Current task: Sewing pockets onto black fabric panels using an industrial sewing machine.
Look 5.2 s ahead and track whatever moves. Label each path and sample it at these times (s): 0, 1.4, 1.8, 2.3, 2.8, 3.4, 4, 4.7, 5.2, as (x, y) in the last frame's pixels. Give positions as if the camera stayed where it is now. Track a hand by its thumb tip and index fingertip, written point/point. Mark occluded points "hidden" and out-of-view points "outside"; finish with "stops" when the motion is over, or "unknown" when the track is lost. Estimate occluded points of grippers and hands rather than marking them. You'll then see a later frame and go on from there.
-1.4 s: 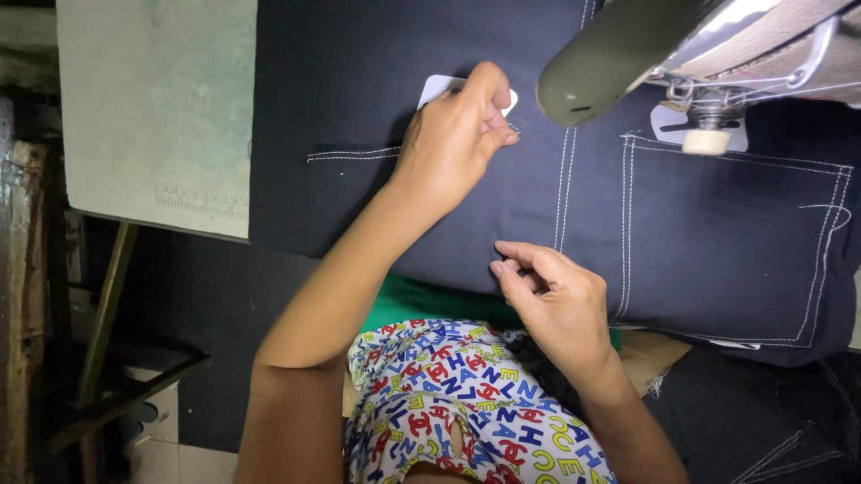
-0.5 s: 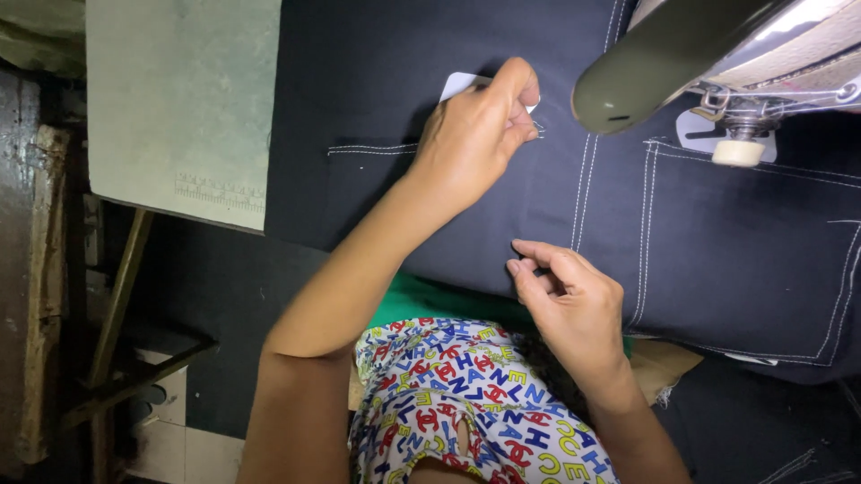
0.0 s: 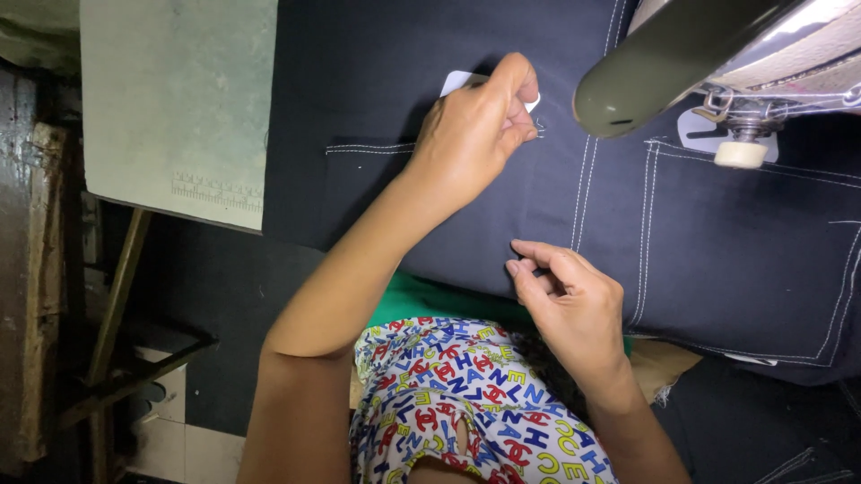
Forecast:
black fabric panel with pockets and white logos: (569, 188) (572, 187) (585, 187) (586, 197) (576, 193) (575, 192) (578, 191) (584, 197) (585, 199)
left hand: (514, 132)/(523, 101) (534, 227)/(546, 165) (543, 227)/(556, 169) (541, 229)/(557, 170) (535, 228)/(547, 165) (532, 229)/(546, 167) (535, 227)/(542, 158) (539, 236)/(550, 167) (540, 236)/(550, 166)
right hand: (517, 265)/(516, 246) (813, 149)/(835, 148) (838, 154)/outside (652, 199)/(692, 141) unknown

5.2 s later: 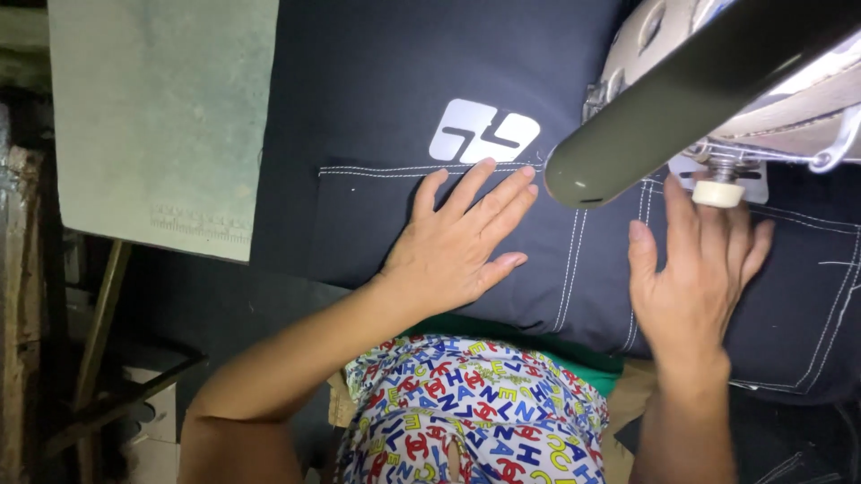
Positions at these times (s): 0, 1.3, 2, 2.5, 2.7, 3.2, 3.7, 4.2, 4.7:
black fabric panel with pockets and white logos: (568, 219) (580, 197) (592, 189) (597, 189) (595, 189) (602, 190) (591, 203) (583, 203) (583, 203)
left hand: (525, 257)/(532, 188) (543, 221)/(543, 163) (559, 203)/(562, 143) (561, 190)/(577, 138) (559, 191)/(575, 140) (556, 194)/(566, 150) (542, 211)/(556, 157) (538, 129)/(544, 126) (568, 133)/(550, 124)
right hand: (636, 226)/(665, 184) (855, 294)/outside (852, 258)/outside (627, 107)/(641, 118) (656, 122)/(653, 141) (728, 200)/(762, 175) (569, 255)/(566, 241) (533, 253)/(539, 222) (533, 252)/(537, 220)

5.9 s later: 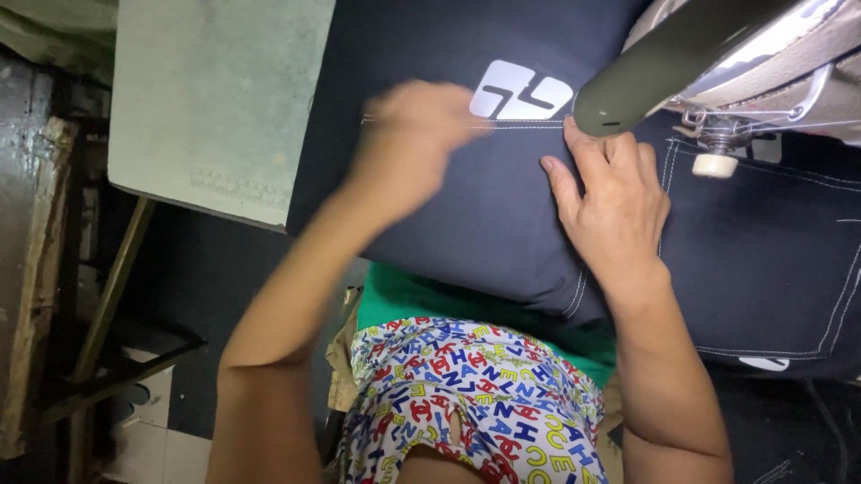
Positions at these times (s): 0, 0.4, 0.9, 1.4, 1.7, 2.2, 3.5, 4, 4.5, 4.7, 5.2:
black fabric panel with pockets and white logos: (592, 181) (590, 181) (594, 185) (584, 186) (583, 188) (580, 190) (595, 180) (603, 162) (595, 179) stops
left hand: (463, 137)/(483, 125) (402, 108)/(397, 92) (556, 209)/(567, 143) (545, 211)/(556, 145) (544, 210)/(546, 148) (544, 208)/(546, 152) (553, 168)/(560, 157) (554, 144)/(580, 108) (435, 231)/(459, 215) (313, 227)/(330, 222) (470, 265)/(504, 273)
right hand: (548, 159)/(568, 128) (540, 161)/(567, 130) (662, 203)/(654, 178) (803, 312)/(837, 333) (810, 310)/(840, 337) (810, 313)/(854, 316) outside unknown

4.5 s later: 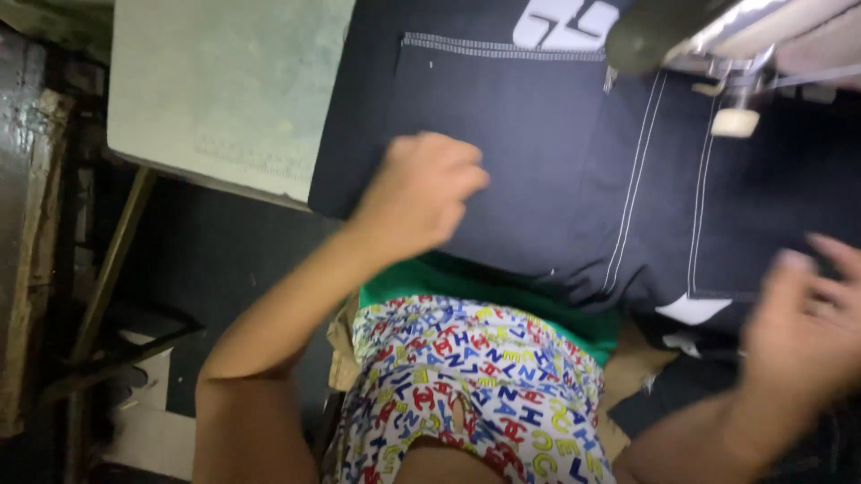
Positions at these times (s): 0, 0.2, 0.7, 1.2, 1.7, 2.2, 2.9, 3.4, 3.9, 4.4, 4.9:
left hand: (451, 202)/(477, 186) (328, 195)/(345, 189) (489, 235)/(525, 242) (550, 178)/(592, 156) (569, 216)/(601, 176) (560, 205)/(582, 173) (501, 126)/(531, 109) (558, 153)/(581, 146) (420, 52)/(460, 18) (547, 151)/(594, 125) (554, 164)/(594, 138)
right hand: (792, 254)/(813, 242) (685, 254)/(693, 238) (626, 254)/(623, 240) (554, 238)/(603, 220) (667, 258)/(674, 250) (776, 295)/(814, 271) (785, 278)/outside (801, 279)/(820, 243) (811, 259)/(856, 225) (567, 198)/(609, 174) (562, 218)/(565, 202)

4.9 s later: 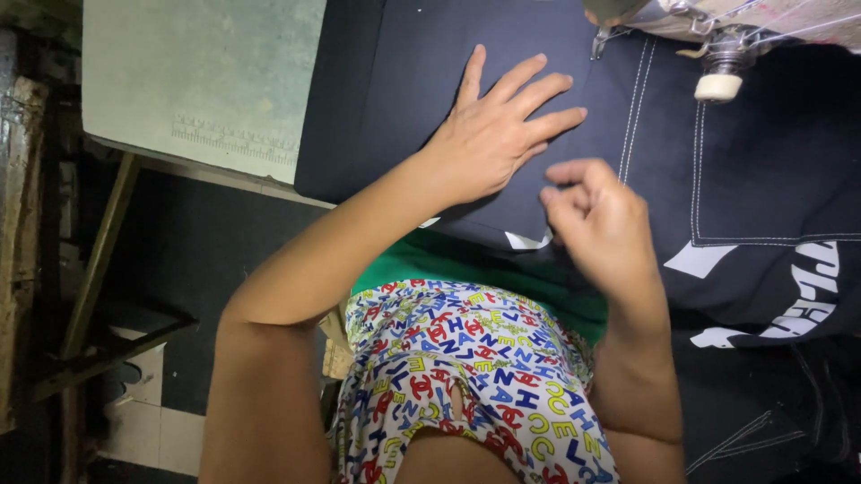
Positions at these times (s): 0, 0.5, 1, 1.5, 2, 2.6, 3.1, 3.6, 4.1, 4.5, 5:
black fabric panel with pockets and white logos: (608, 124) (609, 133) (616, 133) (616, 129) (618, 103) (614, 117) (606, 120) (611, 105) (614, 116) stops
left hand: (539, 141)/(579, 114) (546, 155)/(583, 134) (551, 170)/(580, 140) (544, 168)/(581, 140) (548, 127)/(588, 100) (554, 149)/(594, 114) (537, 180)/(561, 164) (544, 140)/(569, 129) (547, 122)/(573, 119) (546, 136)/(572, 129) (532, 154)/(538, 141)
right hand: (548, 196)/(551, 180) (804, 265)/(821, 299) (707, 230)/(824, 192) (747, 207)/(720, 163) (752, 165)/(719, 131) (557, 165)/(579, 150) (756, 245)/(843, 243) unknown

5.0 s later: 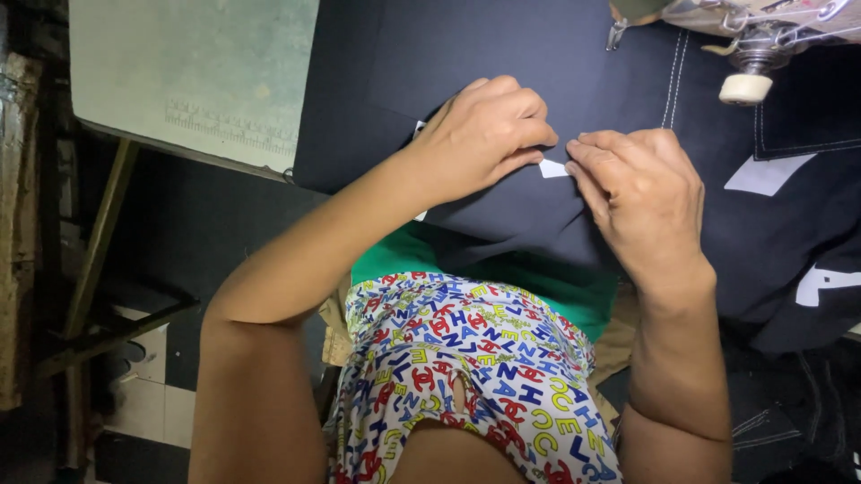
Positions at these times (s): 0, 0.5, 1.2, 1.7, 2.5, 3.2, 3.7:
black fabric panel with pockets and white logos: (626, 118) (627, 118) (640, 101) (643, 88) (645, 90) (639, 83) (630, 81)
left hand: (541, 153)/(548, 139) (538, 132)/(527, 147) (530, 130)/(564, 125) (570, 83)/(557, 88) (541, 80)/(581, 78) (555, 31)/(591, 40) (558, 27)/(595, 17)
right hand: (570, 158)/(570, 145) (574, 147)/(577, 149) (595, 163)/(592, 126) (597, 93)/(609, 92) (603, 133)/(605, 85) (860, 268)/outside (655, 268)/(721, 225)

